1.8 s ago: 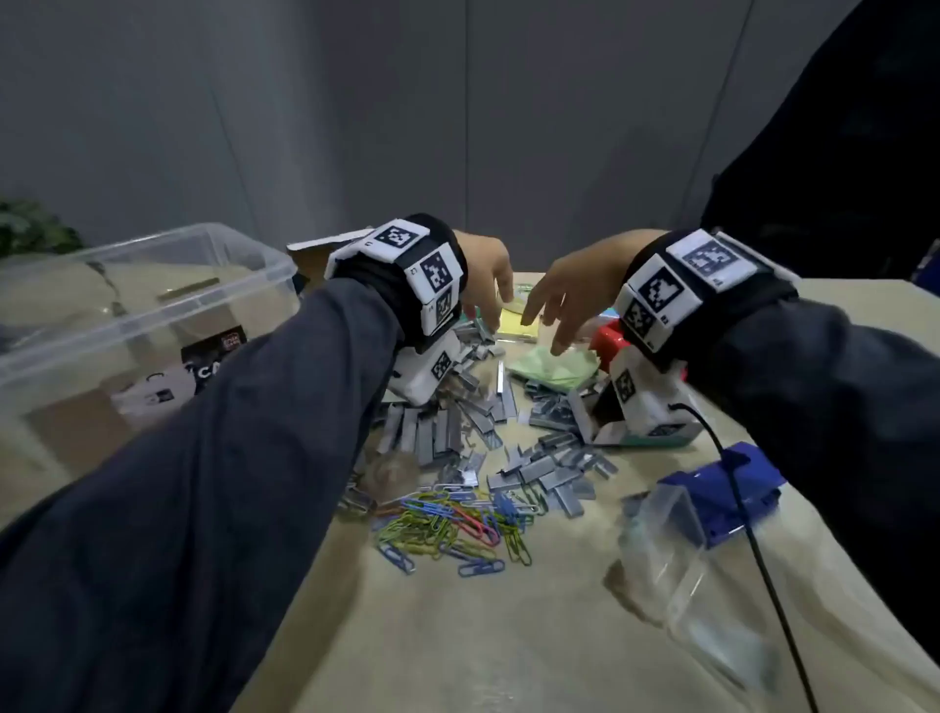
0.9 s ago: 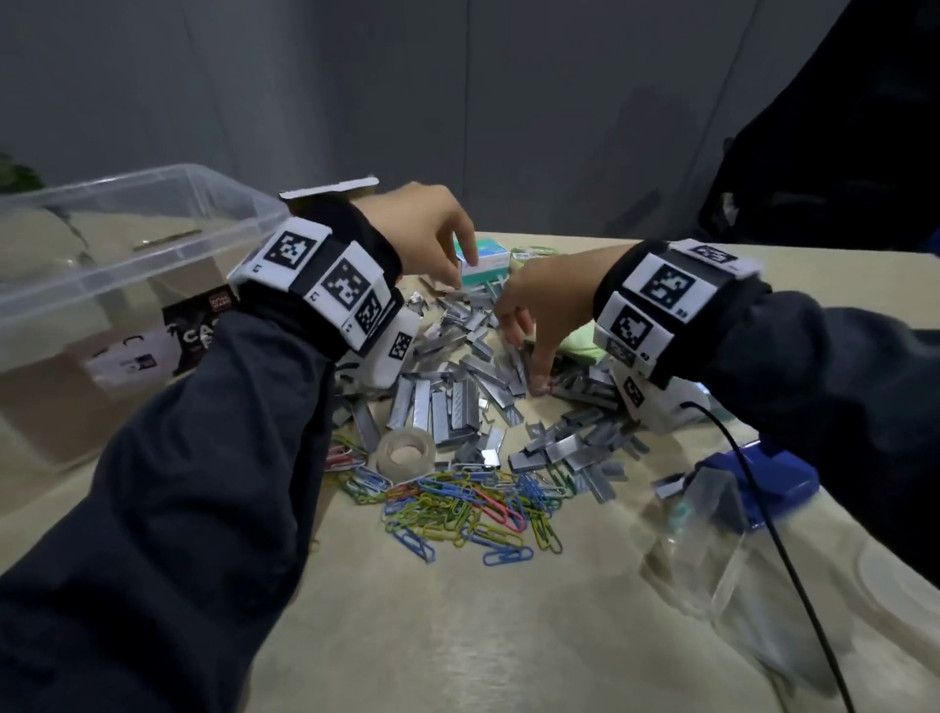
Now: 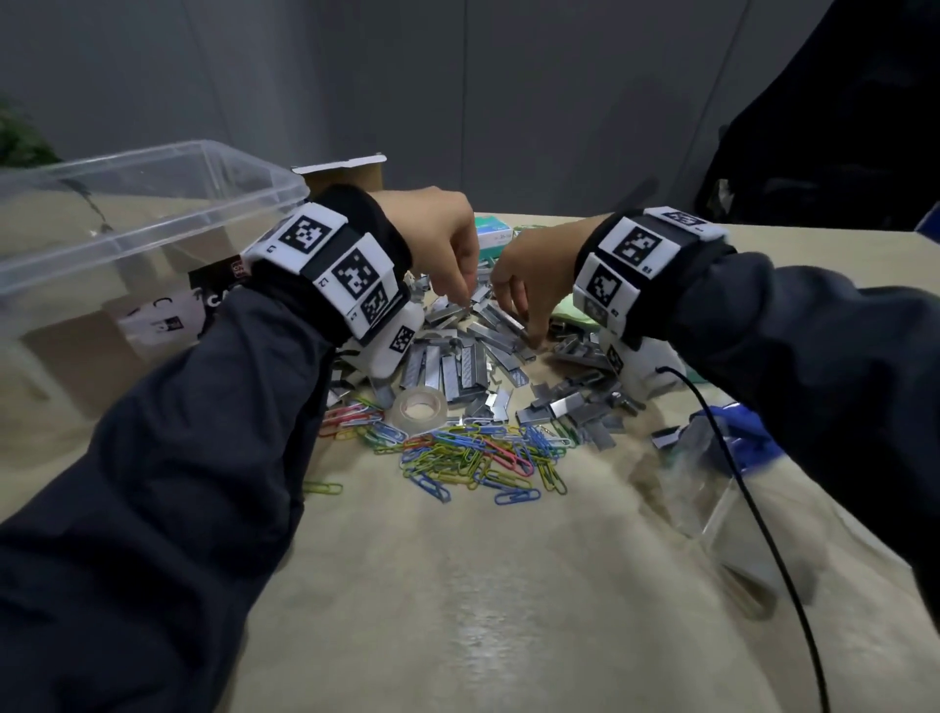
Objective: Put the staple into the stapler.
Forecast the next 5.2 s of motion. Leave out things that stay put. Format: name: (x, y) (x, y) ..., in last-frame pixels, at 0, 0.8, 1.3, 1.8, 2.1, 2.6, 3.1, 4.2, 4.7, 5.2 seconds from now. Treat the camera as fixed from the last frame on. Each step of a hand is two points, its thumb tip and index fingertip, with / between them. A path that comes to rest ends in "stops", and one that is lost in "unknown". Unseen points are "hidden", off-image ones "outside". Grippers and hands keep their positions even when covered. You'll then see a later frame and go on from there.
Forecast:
small cardboard staple box: (719, 350) (719, 350) (719, 350) (719, 350) (719, 350) (719, 350) (719, 350) (712, 350) (707, 273) (600, 166)
staple strip: (508, 322) (534, 317) (552, 314) (603, 252) (587, 259) (575, 207) (589, 307) hidden hidden hidden
staple strip: hidden hidden hidden hidden hidden (537, 243) (544, 251) (706, 159) (709, 114) (601, 215)
left hand: (469, 301)/(464, 292) (492, 334)/(493, 322) (480, 346)/(480, 330) (479, 343)/(474, 322) (485, 306)/(484, 299) (512, 222)/(519, 239) (520, 243)/(522, 227) (681, 331)/(652, 316) (642, 221)/(621, 232) (531, 141)/(521, 161)
right hand: (528, 346)/(511, 313) (533, 328)/(515, 311) (555, 298)/(562, 293) (621, 250)/(615, 242) (606, 250)/(597, 244) (597, 190)/(590, 198) (575, 295)/(562, 295) (730, 160)/(723, 177) (732, 119)/(722, 141) (624, 199)/(626, 195)

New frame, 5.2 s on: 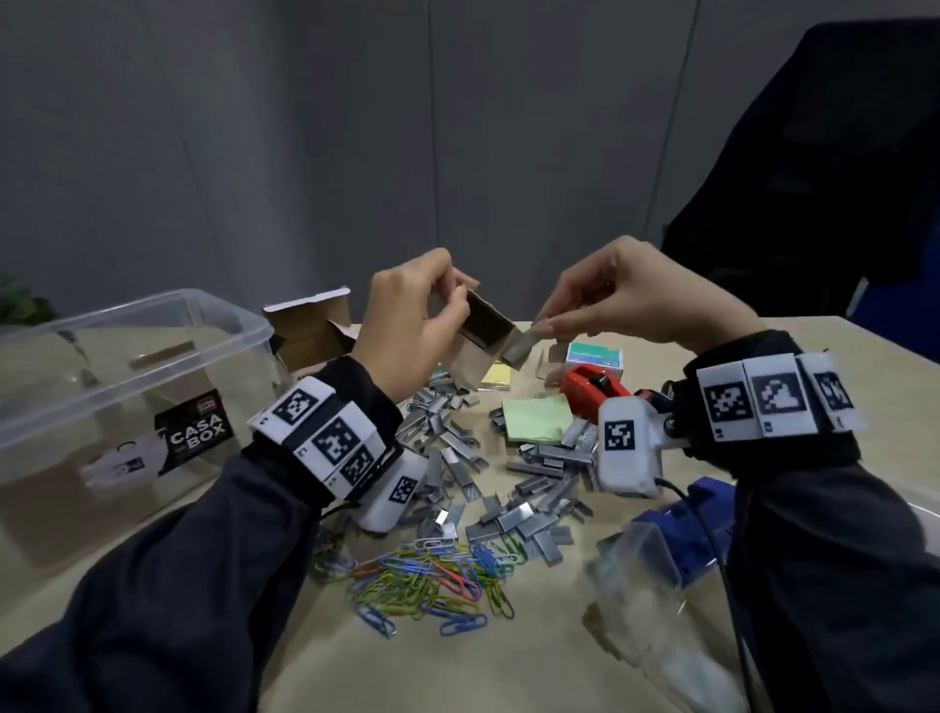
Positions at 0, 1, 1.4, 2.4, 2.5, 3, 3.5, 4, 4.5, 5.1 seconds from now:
small cardboard staple box: (482, 335) (487, 311) (494, 296) (511, 325) (509, 330) (493, 326) (509, 350) (588, 305) (578, 320) (624, 364)
red tape dispenser: (596, 393) (596, 393) (596, 393) (596, 393) (596, 393) (596, 393) (596, 393) (596, 393) (607, 399) (601, 415)
staple strip: (523, 344) (508, 287) hidden hidden hidden hidden hidden hidden hidden hidden
left hand: (458, 287)/(449, 305) (456, 280)/(444, 301) (467, 275)/(446, 295) (480, 302)/(459, 323) (476, 303)/(455, 323) (454, 310)/(429, 322) (467, 339)/(449, 344) (552, 281)/(536, 283) (544, 295)/(531, 301) (592, 332)/(581, 333)
right hand: (539, 331)/(542, 326) (517, 281)/(527, 274) (522, 282)/(529, 286) (505, 294)/(521, 299) (512, 306)/(518, 313) (512, 306)/(496, 305) (537, 340)/(524, 327) (597, 317)/(617, 318) (603, 429)/(620, 402) (649, 356)/(652, 331)

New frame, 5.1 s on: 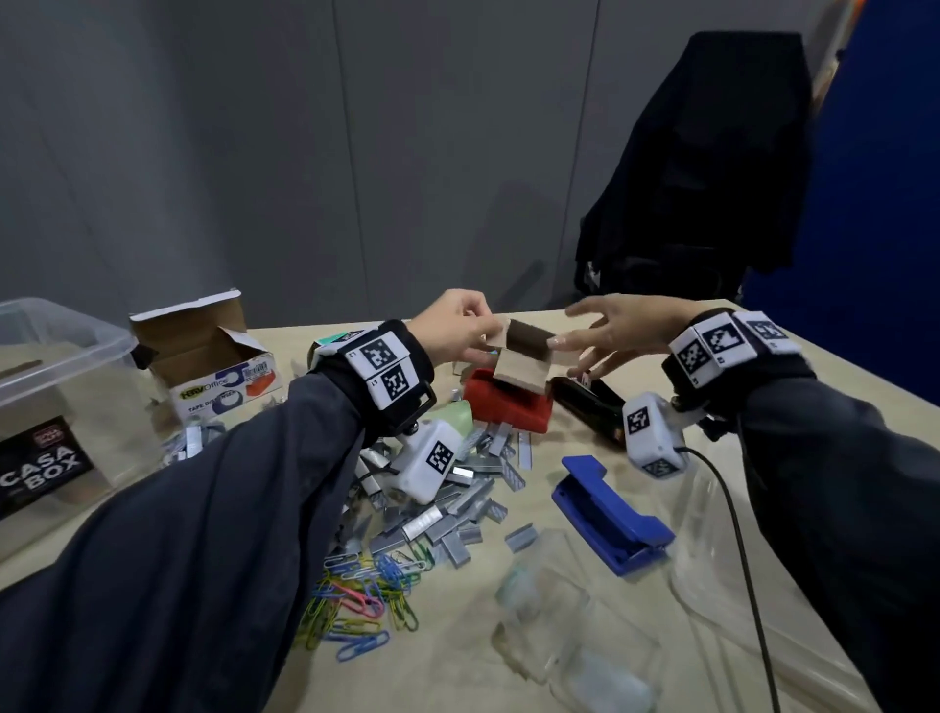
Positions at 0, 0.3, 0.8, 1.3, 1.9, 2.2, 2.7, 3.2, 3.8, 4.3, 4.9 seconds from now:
small cardboard staple box: (524, 357) (518, 375) (515, 373) (505, 369) stops
blue hole punch: (609, 515) (609, 515) (609, 515) (609, 515) (609, 515) (609, 515) (588, 512) (571, 511) (569, 507) stops
staple strip: hidden hidden hidden hidden (504, 422) (484, 410) (445, 386) (429, 329) (441, 323) (448, 310) (448, 304)
staple strip: (524, 450) (524, 450) (524, 450) (524, 450) (528, 450) (522, 450) (498, 388) (464, 316) (449, 317) (451, 308) (451, 302)
left hand: (498, 326)/(486, 328) (495, 354)/(488, 343) (462, 347)/(471, 344) (512, 439)/(477, 430) (492, 439)/(477, 422) (471, 409)/(455, 392) (430, 379)/(425, 375) (415, 329)/(426, 333) (411, 320)/(422, 324) (420, 310)/(408, 303) (426, 305)/(425, 301)
right hand: (550, 347)/(558, 322) (547, 373)/(534, 360) (533, 380)/(542, 335) (548, 441)/(518, 437) (542, 442)/(545, 429) (540, 464)/(532, 442) (518, 382)/(514, 377) (477, 321)/(472, 302) (470, 331)/(462, 312) (452, 324)/(449, 300) (466, 303)/(464, 291)

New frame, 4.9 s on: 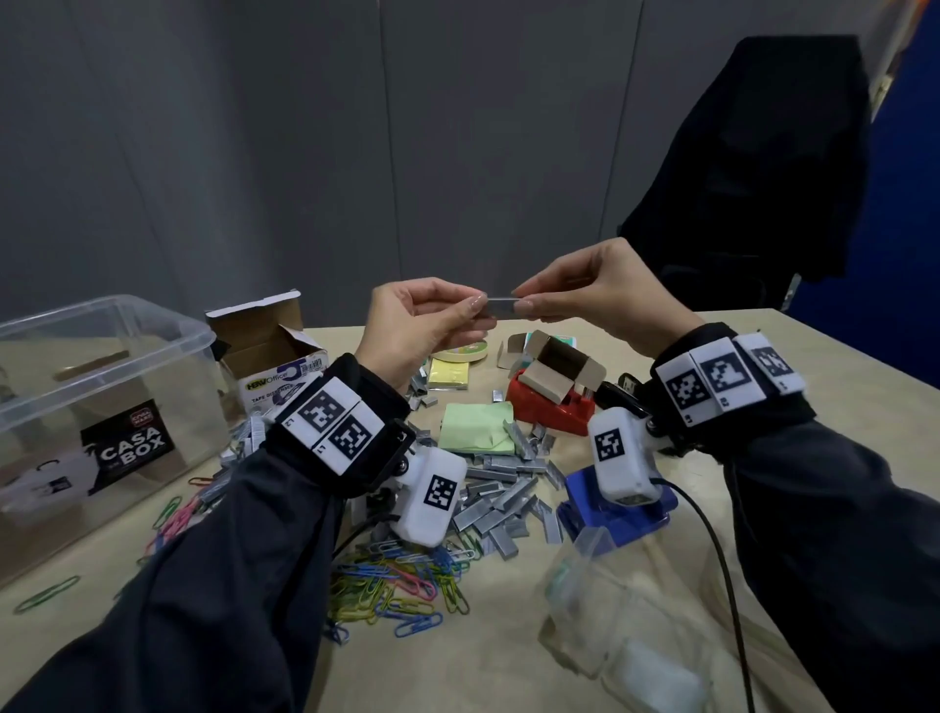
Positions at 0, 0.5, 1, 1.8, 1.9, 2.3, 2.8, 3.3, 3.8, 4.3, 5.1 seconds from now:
staple strip: (501, 306) (557, 324) hidden hidden hidden hidden hidden hidden hidden hidden hidden
staple strip: (504, 304) (560, 324) hidden hidden hidden hidden hidden hidden hidden hidden hidden
left hand: (480, 306)/(478, 303) (554, 342)/(527, 322) (531, 357)/(525, 353) (536, 350)/(518, 346) (539, 351)/(518, 347) (541, 355)/(521, 351) (537, 358)/(522, 352) (537, 359)/(522, 353) (532, 358)/(523, 354) (533, 359)/(524, 354) (495, 348)/(493, 353)
right hand: (518, 305)/(516, 294) (579, 323)/(577, 312) (584, 341)/(568, 349) (577, 346)/(578, 359) (578, 336)/(578, 349) (581, 336)/(581, 356) (570, 344)/(575, 352) (563, 359)/(565, 353) (567, 376)/(563, 363) (576, 379)/(576, 383) (569, 344)/(578, 357)

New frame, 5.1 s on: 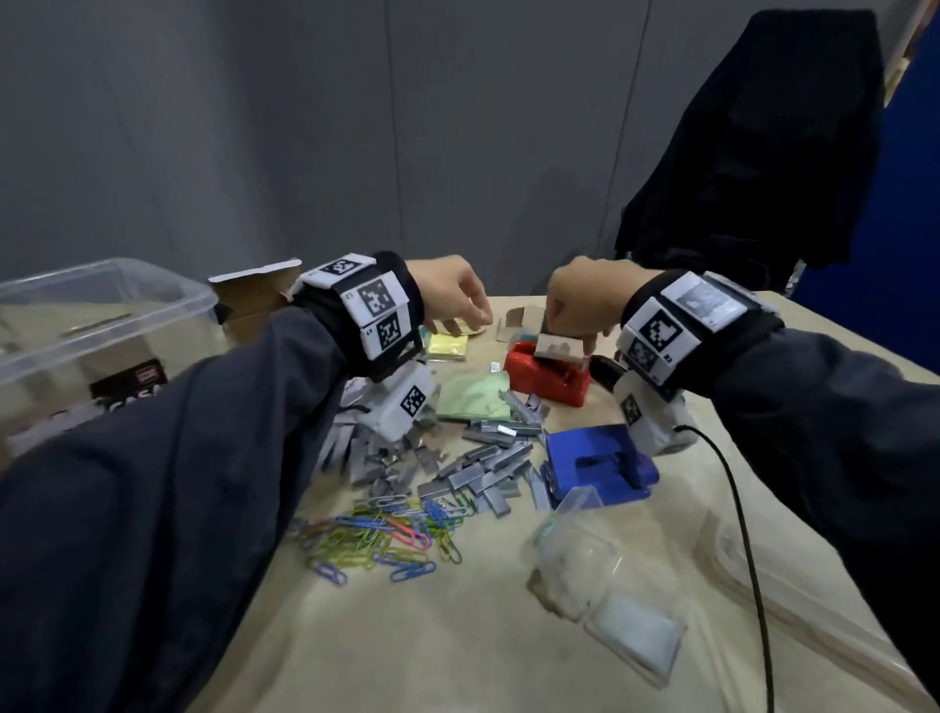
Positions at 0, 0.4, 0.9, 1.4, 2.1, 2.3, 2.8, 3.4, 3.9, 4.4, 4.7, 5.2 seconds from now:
clear hinged plastic case: (605, 585) (605, 585) (583, 552) (579, 555) stops
staple strip: hidden hidden hidden (475, 405) (465, 369) (466, 361) (457, 341) (454, 316) (506, 284) (577, 320) (577, 330) (557, 296)
staple strip: hidden hidden hidden hidden hidden (419, 417) (431, 373) (446, 316) (502, 284) (577, 321) (577, 331) (556, 299)
left hand: (492, 318)/(490, 324) (382, 386)/(393, 384) (427, 421)/(392, 417) (436, 425)/(400, 420) (427, 410)/(407, 410) (417, 399)/(400, 397) (424, 332)/(424, 361) (428, 322)/(427, 323) (487, 291)/(481, 289) (548, 303)/(520, 304) (550, 331)/(534, 322) (525, 305)/(536, 311)
right hand: (565, 315)/(572, 327) (493, 415)/(484, 415) (472, 433)/(484, 423) (470, 410)/(486, 398) (474, 363)/(467, 352) (483, 368)/(474, 352) (473, 341)/(475, 330) (476, 311)/(460, 306) (523, 297)/(529, 291) (596, 314)/(598, 311) (591, 313)/(592, 310) (584, 298)/(583, 297)

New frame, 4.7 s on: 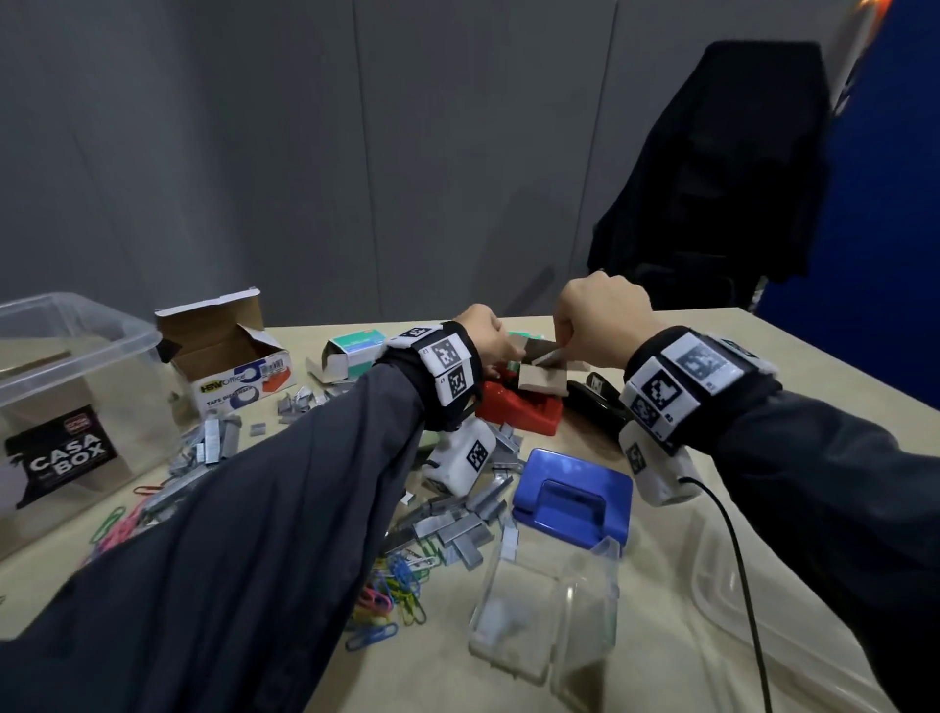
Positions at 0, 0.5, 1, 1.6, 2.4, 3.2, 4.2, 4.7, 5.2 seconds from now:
staple strip: (548, 357) (526, 323) (553, 323) (559, 345) hidden hidden hidden hidden hidden
staple strip: (548, 359) (525, 326) (553, 324) (559, 347) hidden hidden hidden hidden hidden
left hand: (521, 358)/(504, 350) (494, 333)/(505, 339) (520, 318)/(493, 331) (523, 328)/(508, 329) (522, 336)/(509, 340) (524, 339)/(511, 339) (526, 357)/(519, 351) (528, 354)/(519, 350) (523, 360)/(522, 350)
right hand: (561, 340)/(562, 336) (553, 325)/(552, 324) (587, 313)/(569, 320) (590, 332)/(575, 342) (579, 332)/(571, 337) (601, 356)/(581, 352) (571, 391)/(571, 396) (610, 298)/(599, 319) (541, 321)/(554, 373)

